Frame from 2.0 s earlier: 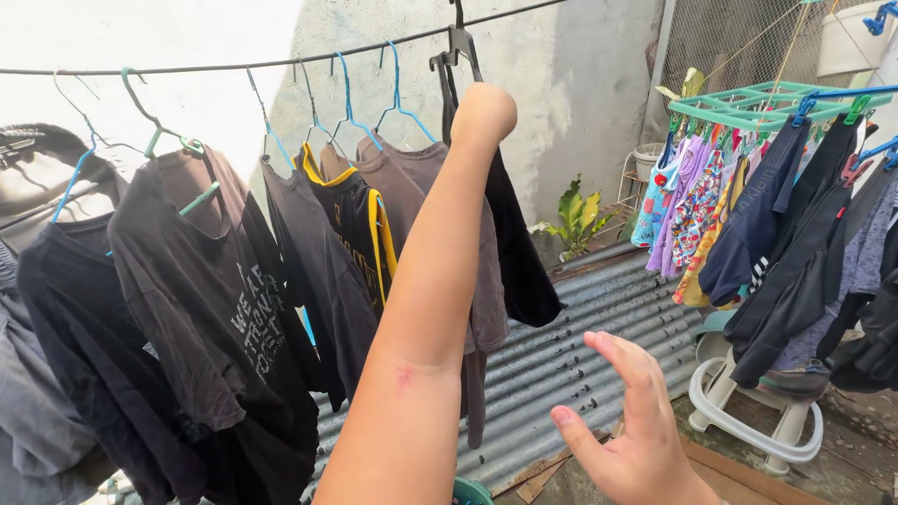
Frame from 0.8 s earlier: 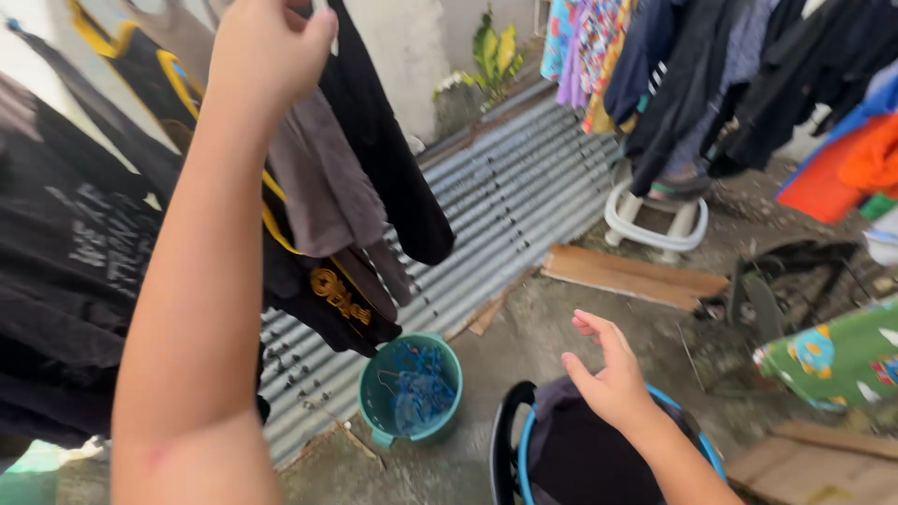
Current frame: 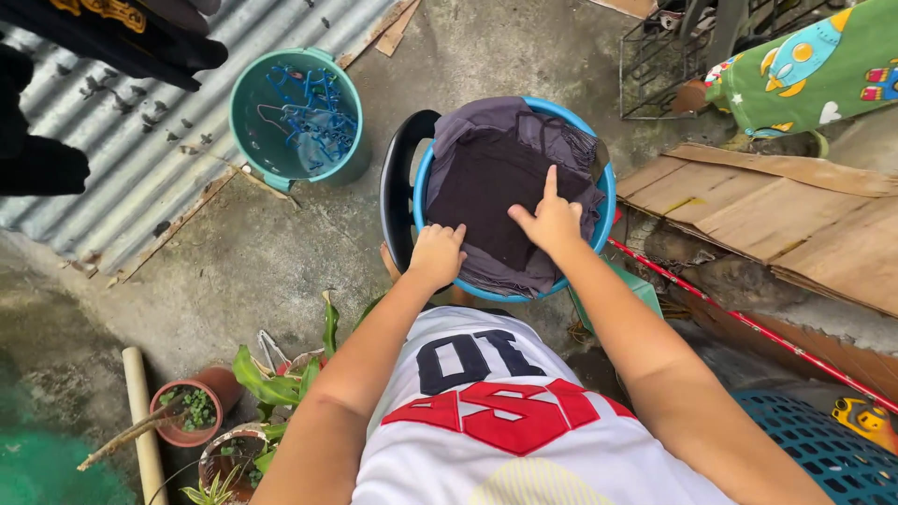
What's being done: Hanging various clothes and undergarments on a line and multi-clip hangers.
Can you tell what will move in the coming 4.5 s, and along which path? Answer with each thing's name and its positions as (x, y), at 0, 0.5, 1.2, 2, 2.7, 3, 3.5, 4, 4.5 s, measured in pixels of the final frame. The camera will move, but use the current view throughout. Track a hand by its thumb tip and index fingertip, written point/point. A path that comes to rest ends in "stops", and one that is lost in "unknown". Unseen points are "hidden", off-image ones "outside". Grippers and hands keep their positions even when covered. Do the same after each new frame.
black thin-strap top: (491, 194) (491, 209) (472, 229) (452, 305) outside outside outside outside outside
left hand: (462, 257)/(462, 225) (460, 237)/(448, 224) (434, 246)/(425, 225) (452, 242)/(456, 245) outside outside outside outside outside
right hand: (515, 216)/(543, 172) (472, 278)/(477, 272) (504, 169)/(510, 160) (463, 240)/(458, 239) (474, 155)/(473, 152) (409, 20)/(412, 33) outside outside outside

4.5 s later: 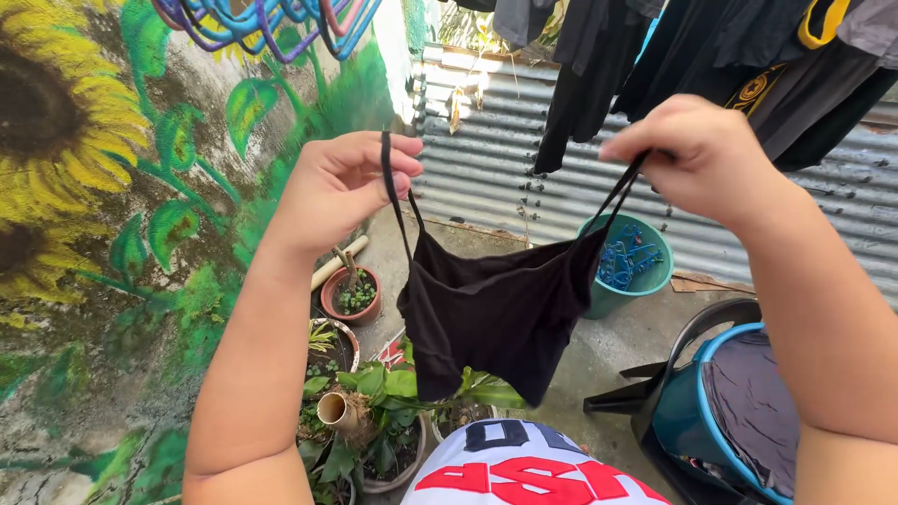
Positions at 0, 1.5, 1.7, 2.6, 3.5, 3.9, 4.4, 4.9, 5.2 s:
black thin-strap top: (494, 316) (470, 337) (462, 314) (494, 288) (498, 343) (554, 362) (621, 355) (593, 299) (610, 284)
blue plastic hanger: hidden hidden hidden outside (703, 146) (732, 136) (683, 241) (693, 210) (730, 177)
left hand: (406, 187)/(412, 171) (433, 241)/(416, 223) (196, 20)/(191, 20) outside (509, 257)/(521, 268) (534, 236)/(544, 244) (573, 226)/(573, 222) (586, 193)/(586, 185) (532, 133)/(548, 109)
right hand: (637, 171)/(612, 161) (498, 211)/(479, 180) (486, 210)/(471, 180) (500, 218)/(488, 190) (522, 247)/(514, 223) (694, 279)/(673, 248) (854, 257)/(831, 209) (822, 255)/(796, 243) (858, 241)/(830, 230)

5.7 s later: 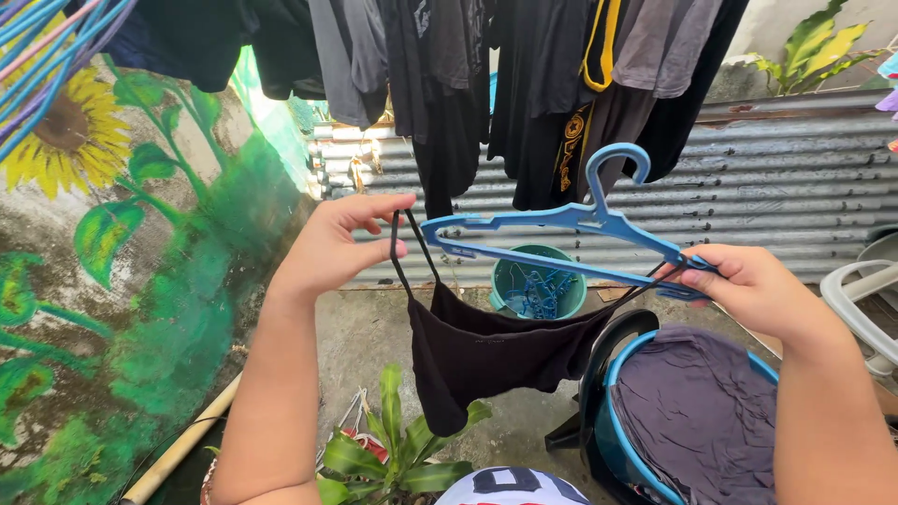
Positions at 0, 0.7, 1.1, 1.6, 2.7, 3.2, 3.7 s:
black thin-strap top: (491, 358) (596, 336) (605, 307) (685, 197) outside (709, 58) hidden
blue plastic hanger: (575, 236) (683, 219) (702, 180) outside outside hidden hidden
left hand: (405, 246)/(413, 196) (526, 225)/(533, 178) (598, 182)/(614, 145) (717, 36)/(722, 60) outside unknown
right hand: (683, 280)/(661, 274) (807, 259)/(783, 256) (799, 223)/(775, 221) (885, 50)/outside (730, 158)/(752, 126) (757, 183)/(785, 152) (666, 439)/(695, 418)

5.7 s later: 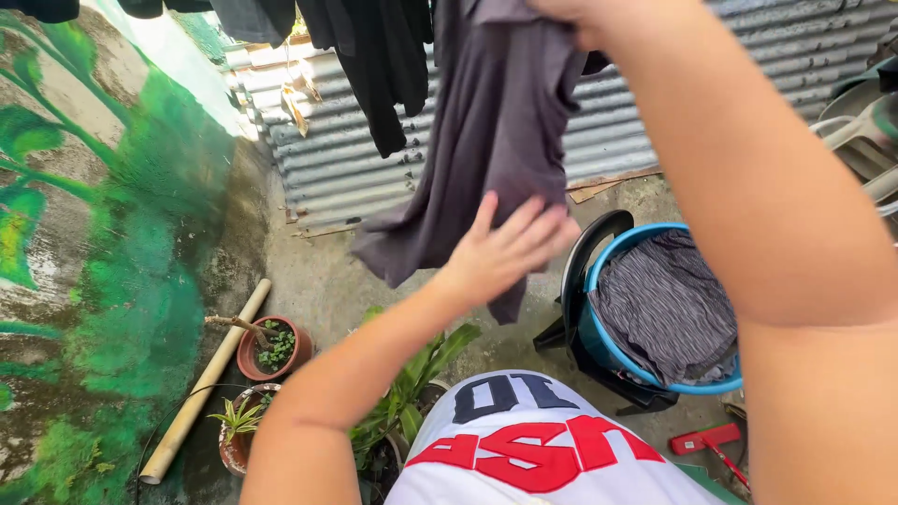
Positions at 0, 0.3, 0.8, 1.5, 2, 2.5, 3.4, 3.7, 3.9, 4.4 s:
purple-gray boxer shorts: (484, 147) (492, 237) (504, 219) (459, 145) (465, 259) (466, 345) (498, 276) (482, 297) (493, 293) (549, 255)
pink wire hanger: hidden hidden hidden hidden hidden outside outside outside outside (322, 261)
left hand: (528, 236)/(546, 221) (483, 148)/(489, 132) (387, 159)/(387, 142) (355, 182)/(317, 153) (347, 228)/(366, 195) (316, 314)/(334, 291) unknown
right hand: outside/(535, 28) (444, 156)/(486, 55) (584, 119)/(587, 91) (549, 138)/(547, 109) (544, 172)/(520, 150) (552, 181)/(534, 185) (515, 200)/(489, 177) (522, 190)/(483, 154) (545, 176)/(493, 127) (607, 188)/(545, 108)

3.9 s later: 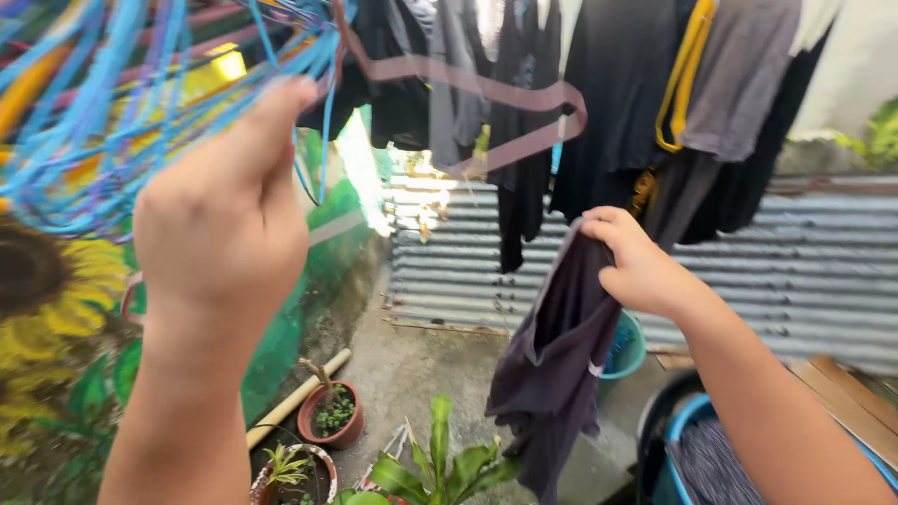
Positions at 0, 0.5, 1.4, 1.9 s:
purple-gray boxer shorts: (554, 358) (607, 331) (679, 335) (705, 322)
pink wire hanger: (358, 147) (442, 287) (611, 242) (685, 258)
left hand: (288, 149)/(311, 91) (397, 299)/(419, 260) (613, 276)/(616, 269) (583, 281)/(607, 261)
right hand: (611, 272)/(578, 233) (656, 285)/(616, 224) (663, 208)/(669, 225) (767, 225)/(735, 200)

